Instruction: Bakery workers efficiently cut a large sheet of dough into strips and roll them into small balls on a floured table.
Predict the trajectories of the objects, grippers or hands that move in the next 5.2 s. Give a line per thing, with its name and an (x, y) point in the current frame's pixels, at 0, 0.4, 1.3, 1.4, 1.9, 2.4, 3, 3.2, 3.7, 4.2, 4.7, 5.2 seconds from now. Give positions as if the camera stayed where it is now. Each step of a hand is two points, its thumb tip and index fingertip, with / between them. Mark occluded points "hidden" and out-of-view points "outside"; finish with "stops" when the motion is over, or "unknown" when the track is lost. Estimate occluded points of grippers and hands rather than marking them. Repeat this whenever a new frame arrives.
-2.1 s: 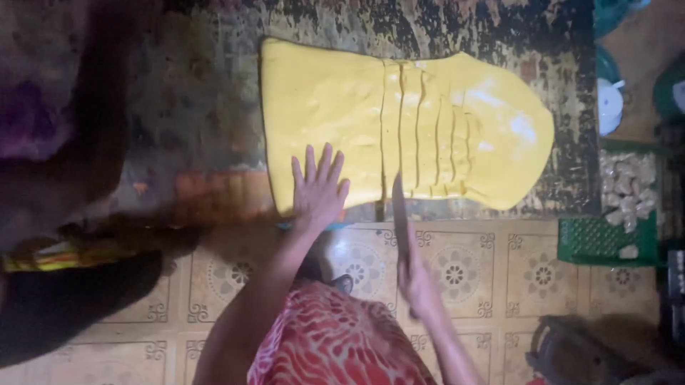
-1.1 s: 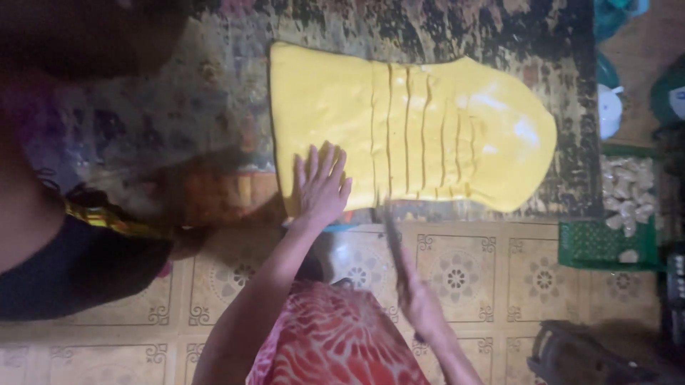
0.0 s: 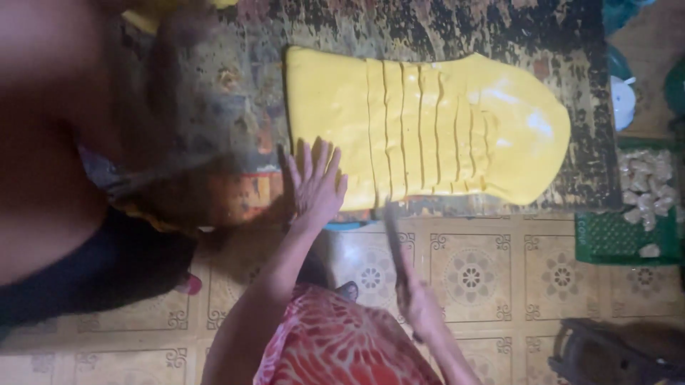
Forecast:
blue-handled knife: (401, 269) (357, 72) (369, 185) (350, 127) (333, 149) (359, 233) (317, 85) (324, 196) (337, 210) (290, 61) (302, 144) (347, 303)
left hand: (346, 175)/(338, 148) (337, 170)/(331, 141) (327, 175)/(317, 148) (323, 175)/(314, 146) (322, 171)/(310, 145) (308, 185)/(300, 159) (304, 174)/(295, 147) (306, 174)/(295, 150) (289, 138)/(278, 114) (285, 68)/(279, 46) (281, 85)/(276, 65) (286, 196)/(285, 173)
right hand: (402, 280)/(408, 243) (351, 87)/(348, 49) (360, 202)/(364, 165) (339, 151)/(347, 114) (342, 165)/(321, 140) (358, 245)/(368, 206) (314, 93)/(310, 60) (314, 203)/(309, 158) (336, 228)/(346, 190) (279, 75)/(282, 41) (296, 176)/(295, 129) (346, 324)/(353, 283)

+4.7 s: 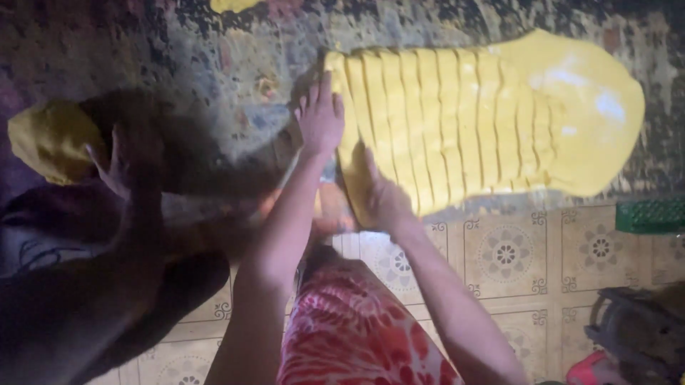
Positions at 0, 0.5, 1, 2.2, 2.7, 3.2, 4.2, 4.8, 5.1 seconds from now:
blue-handled knife: (369, 166) (415, 307) (408, 231) (348, 141) (395, 287) (355, 85) (477, 127) (472, 120) (472, 120)
yellow dough strip: (345, 144) (345, 144) (345, 144) (345, 144) (345, 144) (345, 144) (329, 154) (288, 165) (316, 147)
left hand: (337, 97)/(330, 75) (352, 219)/(349, 195) (350, 156)/(344, 127) (349, 205)/(342, 177) (343, 228)/(338, 203) (335, 204)/(328, 178) (314, 77)/(297, 76) (244, 201)/(222, 183) (264, 183)/(244, 171)
right hand: (365, 201)/(361, 150) (428, 350)/(435, 311) (414, 258)/(428, 220) (350, 177)/(347, 128) (412, 321)/(411, 284) (357, 104)/(352, 67) (450, 176)/(449, 156) (305, 199)/(318, 178) (346, 151)/(334, 145)

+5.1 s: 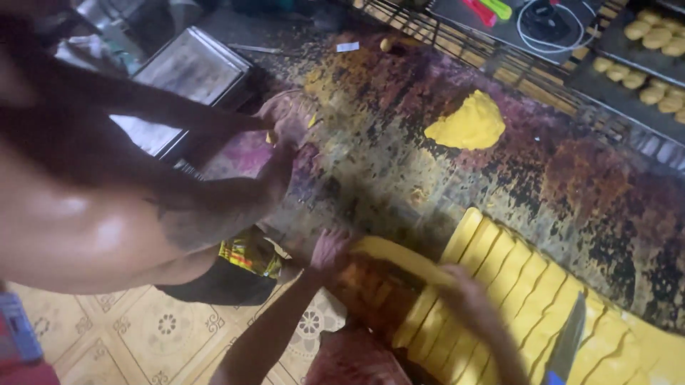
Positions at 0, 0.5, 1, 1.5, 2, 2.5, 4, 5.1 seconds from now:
yellow dough strip: (420, 264) (435, 274) (425, 276) (437, 279) (436, 279) (448, 280) (450, 283) (453, 287)
left hand: (367, 255)/(362, 237) (372, 252)/(367, 227) (334, 266)/(341, 249) (354, 303)/(352, 306) (352, 270)/(343, 273) (366, 309)/(360, 298) (371, 284)/(364, 288) (361, 280)/(357, 290)
right hand: (440, 287)/(434, 275) (374, 255)/(376, 230) (366, 285)/(367, 259) (356, 335)/(354, 304) (340, 322)/(351, 322) (368, 320)/(360, 303) (379, 308)/(361, 281) (370, 315)/(374, 312)

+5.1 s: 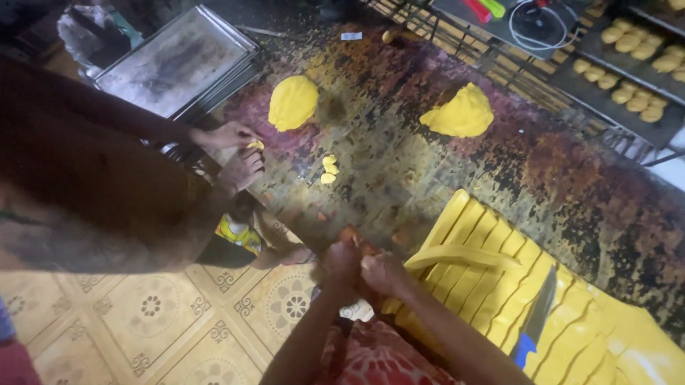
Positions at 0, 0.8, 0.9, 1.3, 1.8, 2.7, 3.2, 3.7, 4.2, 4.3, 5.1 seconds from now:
yellow dough strip: (441, 253) (447, 254) (450, 260) (448, 256) (448, 258) (449, 259) (439, 282) (432, 275) (432, 277) (430, 275) (426, 271)
left hand: (359, 239)/(354, 250) (364, 231)/(351, 235) (355, 217)/(346, 219) (376, 252)/(370, 258) (389, 270)/(379, 255) (386, 249)/(377, 258) (371, 260)/(366, 244) (353, 219)/(344, 219) (369, 245)/(363, 253) (355, 224)/(350, 231) (358, 220)/(345, 211)
right hand: (363, 276)/(367, 274) (360, 267)/(366, 271) (362, 266)/(367, 258) (382, 269)/(378, 264) (384, 268)/(374, 249) (389, 270)/(384, 263) (381, 265)/(374, 246) (359, 266)/(368, 261) (365, 270)/(365, 259) (357, 268)/(357, 260) (365, 263)/(365, 259)

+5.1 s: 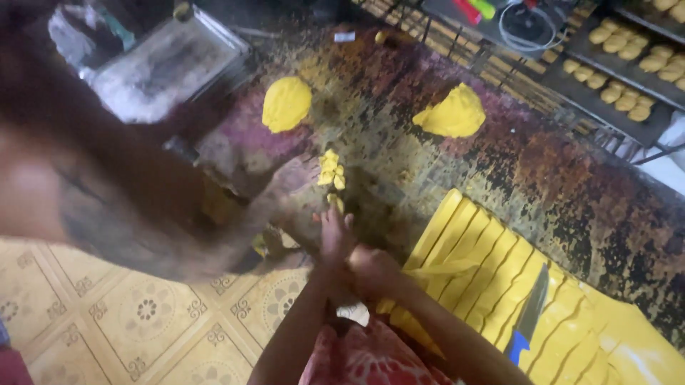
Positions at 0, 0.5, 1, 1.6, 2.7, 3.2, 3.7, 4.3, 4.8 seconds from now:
yellow dough strip: (422, 273) (419, 273) (413, 274) hidden (384, 303) (380, 272) (376, 243) (369, 263) (380, 244)
left hand: (353, 222)/(340, 213) (373, 241)/(365, 255) (383, 265)/(379, 258) (361, 219)/(361, 224) (372, 249)/(368, 261) (370, 255)/(368, 263) (360, 216)/(352, 211) (362, 238)/(357, 251) (374, 259)/(370, 261)
right hand: (360, 265)/(360, 261) (377, 269)/(376, 266) (378, 268)/(367, 242) (382, 244)/(377, 224) (373, 258)/(368, 250) (382, 265)/(373, 242) (379, 254)/(378, 245) (363, 273)/(363, 268) (380, 273)/(370, 249)

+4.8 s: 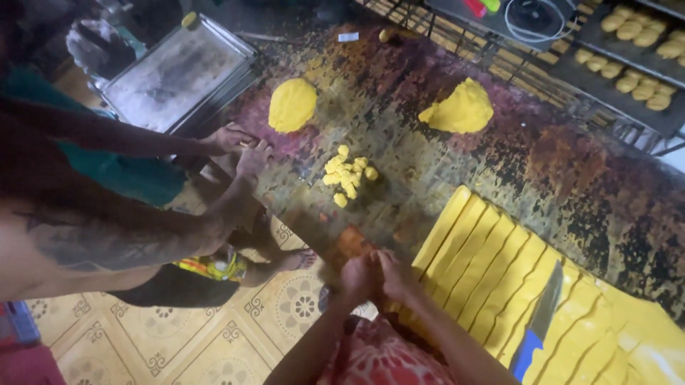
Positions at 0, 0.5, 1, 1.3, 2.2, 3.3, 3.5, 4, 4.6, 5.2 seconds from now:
yellow dough strip: (384, 247) (393, 228) (380, 260) hidden hidden hidden hidden hidden hidden hidden
yellow dough strip: (429, 248) (429, 248) (429, 248) (429, 248) (429, 248) (429, 248) (429, 248) (434, 241) (368, 254) (373, 263)
pile of small yellow dough pieces: (347, 173) (347, 173) (347, 173) (347, 173) (347, 173) (344, 155) (336, 129) stops
left hand: (379, 263)/(375, 264) (367, 226)/(358, 212) (368, 235)/(363, 248) (367, 226)/(362, 217) (391, 284)/(386, 274) (330, 140)/(311, 132) (328, 144)/(310, 121) (468, 190)/(464, 183) (333, 271)/(322, 254) (331, 265)/(330, 270)
right hand: (386, 276)/(375, 252) (380, 243)/(383, 228) (374, 273)/(377, 273) (377, 253)/(380, 237) (380, 297)/(383, 273) (347, 140)/(359, 138) (365, 136)/(366, 148) (413, 250)/(416, 254) (401, 270)/(405, 270) (381, 272)/(390, 264)

